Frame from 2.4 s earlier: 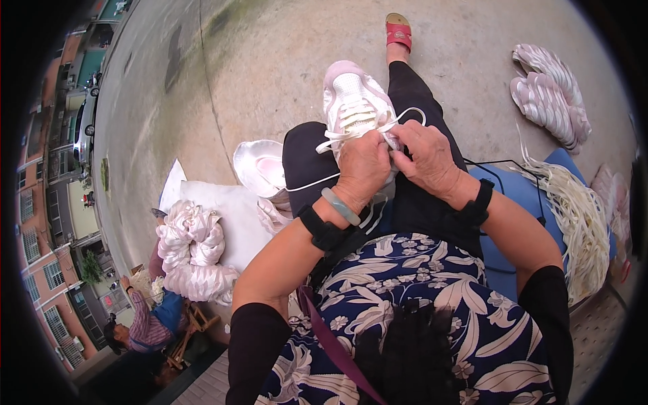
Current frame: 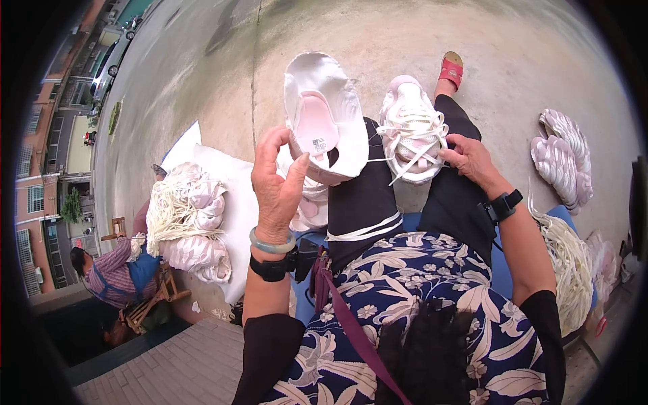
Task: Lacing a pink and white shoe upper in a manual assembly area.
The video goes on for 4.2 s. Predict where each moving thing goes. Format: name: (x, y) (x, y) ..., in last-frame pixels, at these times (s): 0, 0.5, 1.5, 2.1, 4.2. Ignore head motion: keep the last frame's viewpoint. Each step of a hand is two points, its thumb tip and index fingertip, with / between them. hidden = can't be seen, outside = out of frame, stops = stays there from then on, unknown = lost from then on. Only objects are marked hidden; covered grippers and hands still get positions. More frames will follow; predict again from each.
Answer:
laced pink and white shoe upper: (412, 130) (425, 138) hidden hidden hidden
pink and white shoe upper: (324, 118) (386, 127) (411, 124) (412, 127) (408, 132)
left hand: (302, 147)/(289, 135) (385, 182)/(375, 169) (420, 146)/(407, 136) (407, 144)/(395, 144) (434, 159)/(426, 152)
right hand: (440, 151)/(445, 146) (436, 142)/(440, 140) (442, 150)/(441, 125) (449, 137)/(444, 127) (566, 271)/(566, 269)

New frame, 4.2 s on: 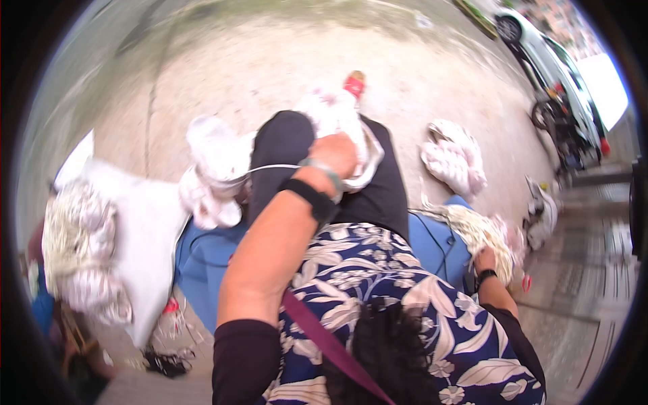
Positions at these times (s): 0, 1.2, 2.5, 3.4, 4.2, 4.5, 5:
pink and white shoe upper: (339, 132) (366, 133) (373, 123) (363, 127) (356, 134) (354, 136) (351, 138)
flat white shoelace: hidden hidden (415, 143) (368, 114) (365, 117) stops
left hand: (366, 157)/(356, 151) (355, 155)/(348, 145) (357, 146)/(355, 154) (360, 118)/(356, 111) stops
right hand: (484, 256)/(484, 255) (492, 238)/(492, 234) (478, 139)/(474, 142) (382, 118)/(378, 118) (375, 118)/(377, 122) (376, 119)/(376, 121) (370, 122)/(372, 123)

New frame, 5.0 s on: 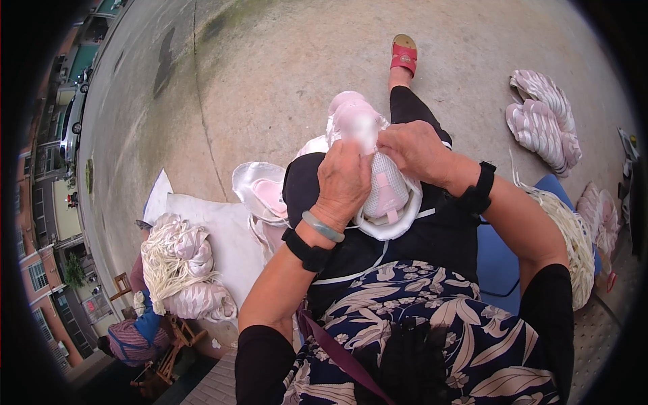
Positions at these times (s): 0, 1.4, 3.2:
pink and white shoe upper: (377, 166) (368, 166) (371, 149)
flat white shoelace: (375, 149) (353, 153) (360, 133)
left hand: (369, 154)/(359, 150) (303, 157)/(303, 164) (74, 221)/(73, 215)

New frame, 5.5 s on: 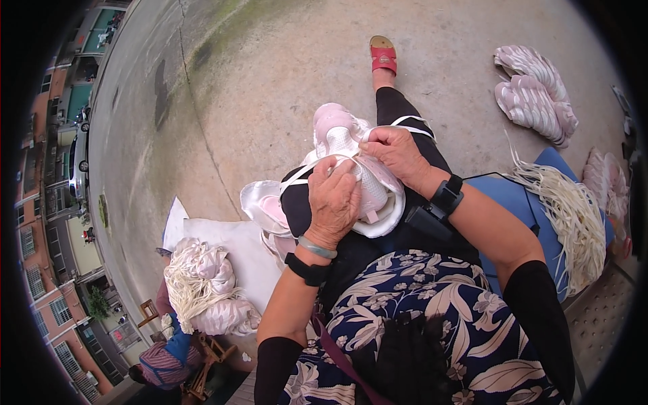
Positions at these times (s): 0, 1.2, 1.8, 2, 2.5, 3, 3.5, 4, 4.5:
flat white shoelace: (349, 153) (334, 172) (338, 168) (338, 165) (335, 155) (336, 149) (340, 148) (341, 154) (336, 164)
left hand: (358, 184)/(354, 178) (207, 259)/(215, 258) (327, 164)/(333, 172) (332, 164)/(334, 176) (331, 158)/(329, 167) (337, 155)/(326, 152) (345, 172)/(338, 166) (334, 181)/(336, 173) (334, 174)/(339, 170)
right hand: (362, 147)/(367, 152) (366, 159)/(372, 160) (365, 182)/(352, 173) (361, 179)/(348, 169) (363, 180)/(348, 161) (369, 166)/(348, 153) (369, 164)/(352, 156) (347, 177)/(341, 159) (347, 176)/(347, 171)

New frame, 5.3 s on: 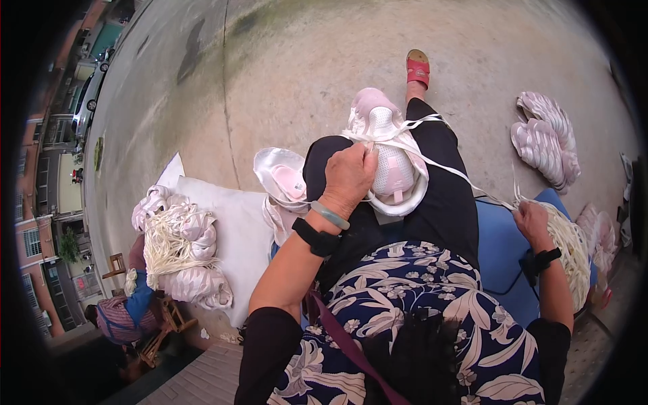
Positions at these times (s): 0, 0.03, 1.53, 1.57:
flat white shoelace: (403, 145) (404, 144) (397, 164) (399, 164)
left hand: (373, 153)/(368, 149) (372, 152)/(366, 148) (370, 128)/(371, 125) (369, 129)/(370, 126)
right hand: (518, 210)/(524, 210) (510, 207)/(517, 205) (487, 259)/(491, 261) (487, 257)/(490, 259)

